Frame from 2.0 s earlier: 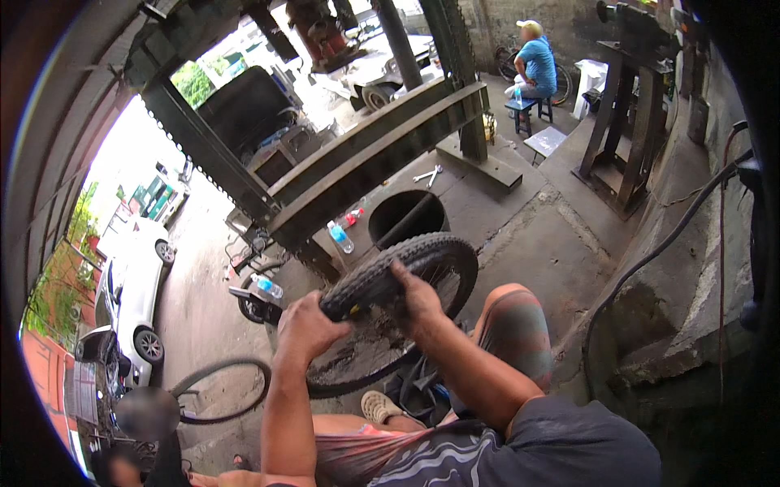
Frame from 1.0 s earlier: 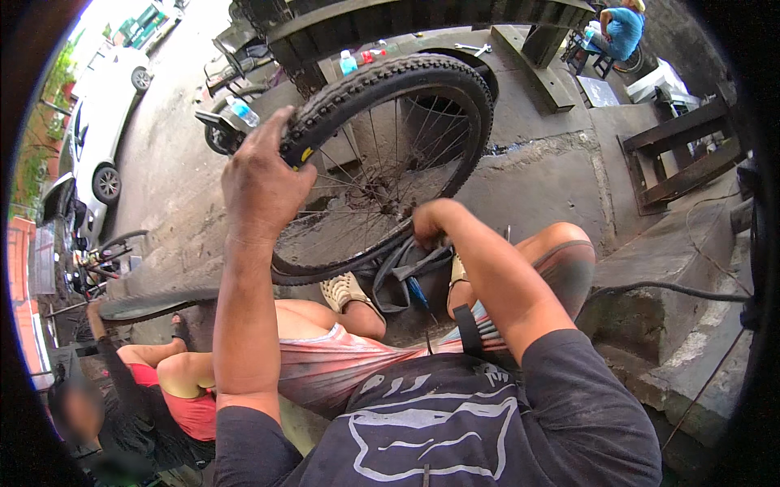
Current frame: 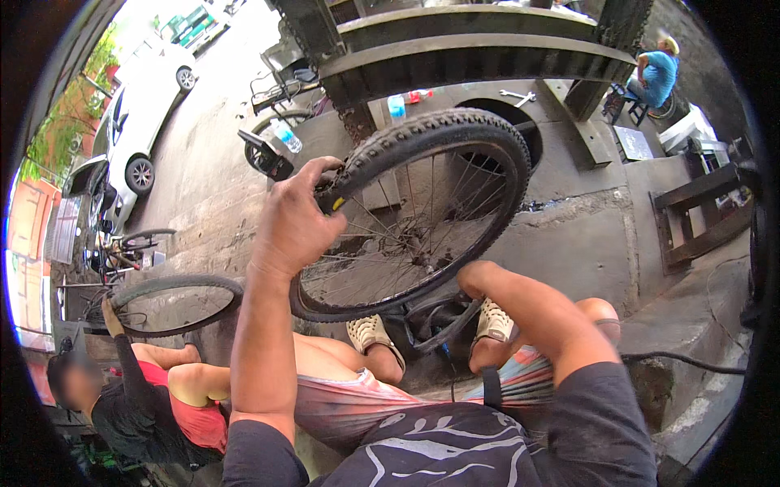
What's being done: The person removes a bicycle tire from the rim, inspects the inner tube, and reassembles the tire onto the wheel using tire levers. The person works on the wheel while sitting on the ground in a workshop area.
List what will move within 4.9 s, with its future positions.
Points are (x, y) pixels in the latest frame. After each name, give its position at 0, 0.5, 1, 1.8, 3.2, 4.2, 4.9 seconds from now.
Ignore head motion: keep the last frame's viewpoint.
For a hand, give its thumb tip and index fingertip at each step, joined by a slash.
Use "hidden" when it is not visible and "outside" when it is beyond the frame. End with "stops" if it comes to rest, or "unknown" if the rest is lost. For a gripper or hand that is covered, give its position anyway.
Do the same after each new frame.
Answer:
bicycle wheel with knobby tire: (412, 219) (448, 246) (428, 252) (358, 331) (381, 239) (421, 270) (454, 272)
black rubber inner tube: (439, 319) (460, 337) (635, 289) (515, 306) (579, 288) (497, 347) (452, 382)
left hand: (334, 209)/(335, 162) (381, 243)/(371, 197) (349, 238)/(351, 185) (336, 348)/(350, 345) (340, 239)/(347, 161) (381, 272)/(362, 214) (450, 281)/(439, 234)
right hand: (470, 295)/(470, 290) (470, 309)/(468, 290) (726, 197)/(704, 192) (425, 308)/(428, 292) (535, 227)/(544, 167) (482, 298)/(470, 276) (469, 314)/(460, 295)

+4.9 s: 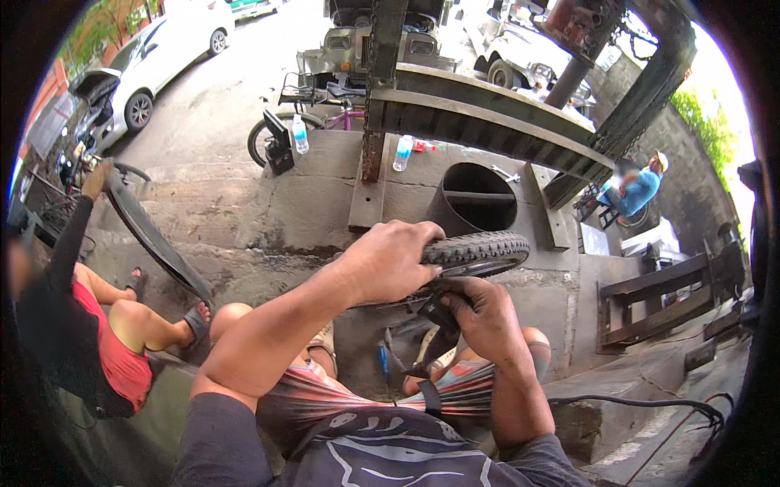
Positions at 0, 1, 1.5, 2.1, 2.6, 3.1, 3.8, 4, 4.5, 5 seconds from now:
bicycle wheel with knobby tire: (439, 265) (452, 267) (418, 262) (411, 261) (412, 261) (421, 263) (412, 267) (409, 266) (406, 260) (424, 258)
black rubber inner tube: (436, 335) (431, 328) (412, 304) (418, 291) (407, 276) (388, 288) (403, 273) (404, 271) (397, 263) (455, 256)
left hand: (436, 270)/(434, 236) (437, 275)/(458, 235) (389, 263)/(412, 222) (376, 274)/(376, 258) (333, 250)/(361, 211) (415, 241)/(434, 182) (402, 237)/(415, 194) (406, 235)/(410, 202) (423, 220)/(416, 186) (343, 274)/(347, 224)
right hand: (443, 300)/(438, 285) (448, 273)/(460, 270) (435, 292)/(435, 287) (439, 261)/(448, 254) (449, 241)/(464, 247) (441, 225)/(455, 225) (467, 244)/(468, 224) (471, 248)/(466, 230) (444, 258)/(460, 245) (376, 270)/(384, 258)

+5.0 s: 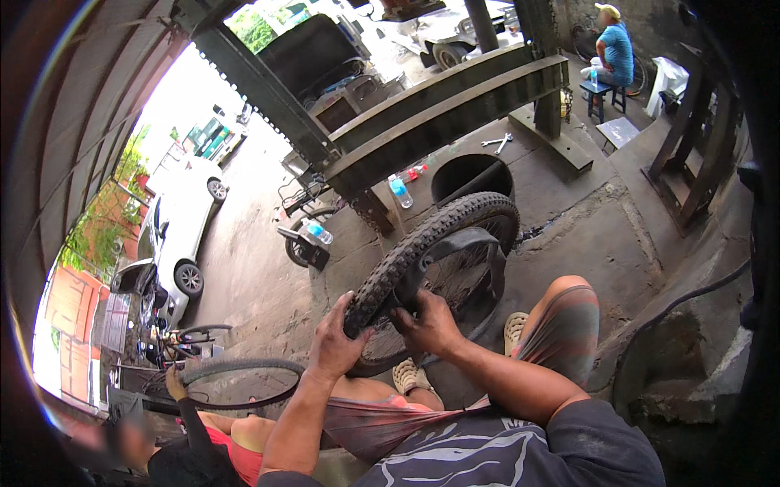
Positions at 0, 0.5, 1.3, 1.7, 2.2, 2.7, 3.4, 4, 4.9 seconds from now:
bicycle wheel with knobby tire: (429, 280) (452, 280) (451, 283) (432, 283) (435, 292) (443, 299) (446, 301) (431, 339) (435, 330)
black rubber inner tube: (457, 262) (479, 245) (474, 247) (444, 290) (455, 311) (465, 320) (468, 330) (437, 382) (460, 328)
left hand: (370, 328)/(350, 291) (416, 293)/(401, 274) (415, 314)/(390, 267) (390, 309)/(365, 264) (392, 324)/(370, 283) (411, 299)/(395, 248) (399, 292)/(389, 251) (415, 376)/(410, 335) (423, 406)/(427, 393)
right hand: (393, 312)/(399, 298) (430, 285)/(443, 279) (426, 306)/(445, 279) (458, 249)/(470, 216) (437, 245)/(414, 189) (451, 266)/(435, 249) (443, 272)/(434, 254) (431, 373)/(452, 334) (526, 348)/(513, 336)

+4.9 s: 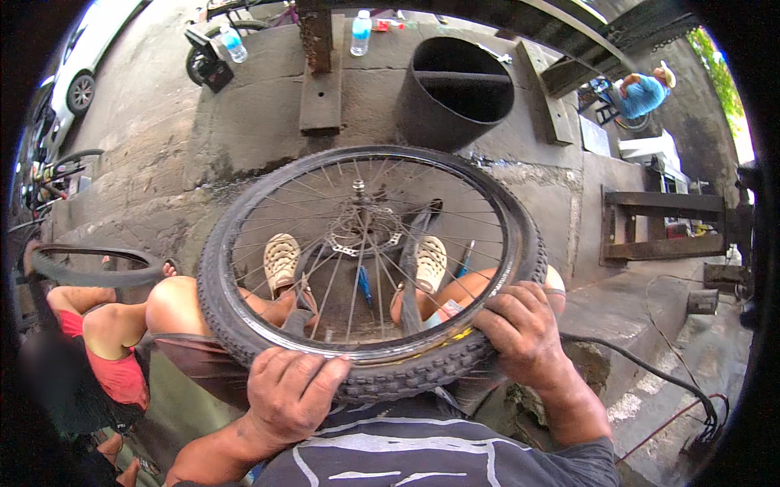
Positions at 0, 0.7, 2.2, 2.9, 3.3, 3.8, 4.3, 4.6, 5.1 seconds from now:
bicycle wheel with knobby tire: (368, 262) (378, 254) (338, 247) (329, 248) (332, 251) (364, 259) (381, 215) (380, 252) (367, 281)
black rubber inner tube: (408, 274) (464, 223) (340, 260) (306, 276) (313, 275) (379, 314) (390, 216) (381, 314) (380, 333)
left hand: (333, 376)/(342, 361) (383, 334)/(407, 271) (263, 341)/(252, 317) (268, 341)/(259, 320) (276, 345)/(250, 309) (276, 282)/(284, 222) (304, 210)/(319, 146) (322, 255)/(351, 198) (286, 321)/(298, 245)
right hand: (485, 336)/(477, 316) (432, 294)/(433, 280) (488, 287)/(476, 258) (420, 337)/(405, 309) (365, 353)/(356, 319) (447, 266)/(449, 236) (476, 195)/(467, 171) (446, 275)/(421, 199) (461, 291)/(464, 240)

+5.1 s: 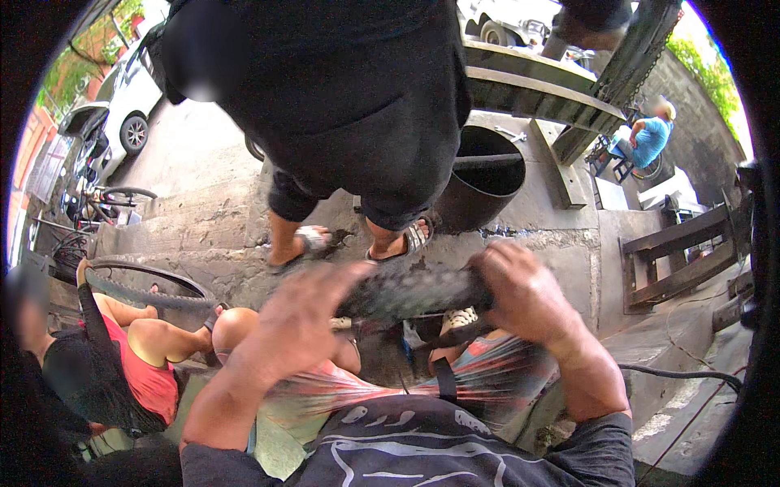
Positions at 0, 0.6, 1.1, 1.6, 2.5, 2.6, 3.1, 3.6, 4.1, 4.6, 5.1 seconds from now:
bicycle wheel with knobby tire: (412, 296) (399, 314) (406, 314) (412, 309) (420, 308) (423, 309) (422, 304) (425, 306) (415, 287) (418, 232) (424, 238)
black rubber inner tube: (420, 335) (425, 343) (400, 331) (420, 326) (457, 332) (459, 334) (458, 333) (457, 335) (460, 310) (432, 250) (465, 242)
left hand: (349, 328)/(367, 267) (351, 338)/(357, 292) (373, 404)/(385, 383) (375, 384)/(380, 364) (435, 355)/(438, 338) (435, 361)/(439, 345) (433, 375)/(434, 362) (434, 369)/(434, 360) (430, 268)/(435, 270) (344, 244)/(338, 195) (358, 220)/(357, 214)
right hand: (480, 308)/(476, 265) (476, 317)/(466, 289) (467, 393)/(462, 374) (482, 376)/(474, 345) (480, 389)/(476, 352) (486, 392)/(476, 357) (479, 383)/(470, 363) (477, 370)/(473, 354) (484, 283)/(483, 245) (468, 186)/(487, 143) (415, 226)/(436, 208)

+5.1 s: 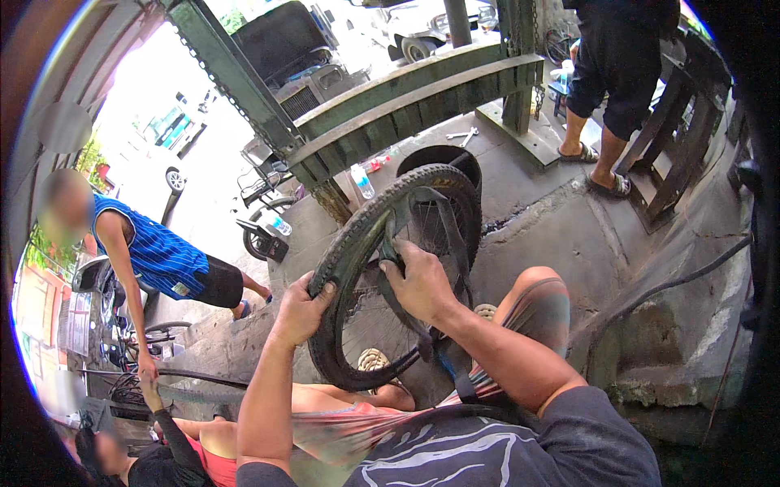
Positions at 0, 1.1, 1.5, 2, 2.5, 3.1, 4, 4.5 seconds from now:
bicycle wheel with knobby tire: (396, 274) (412, 276) (379, 285) (382, 283) (368, 284) (348, 270) (333, 283) (335, 285)
black rubber inner tube: (433, 262) (452, 267) (462, 265) (455, 279) (444, 311) (433, 265) (407, 316) (411, 305)
blue-handled screwdriver: (446, 364) (446, 364) (446, 364) (446, 364) (446, 364) (423, 337) (354, 251) (343, 241)
left hand: (335, 284)/(336, 279) (383, 262)/(362, 232) (330, 352)/(291, 330) (322, 319)/(311, 302) (316, 306)/(288, 267) (299, 280)/(285, 254) (307, 255)/(300, 246) (309, 255)/(301, 246)
right hand: (381, 268)/(396, 245) (368, 315)/(373, 300) (362, 236)/(354, 238) (350, 315)/(353, 281) (404, 327)/(413, 326) (454, 383)/(456, 381) (369, 259)/(376, 250) (346, 239)/(379, 233)

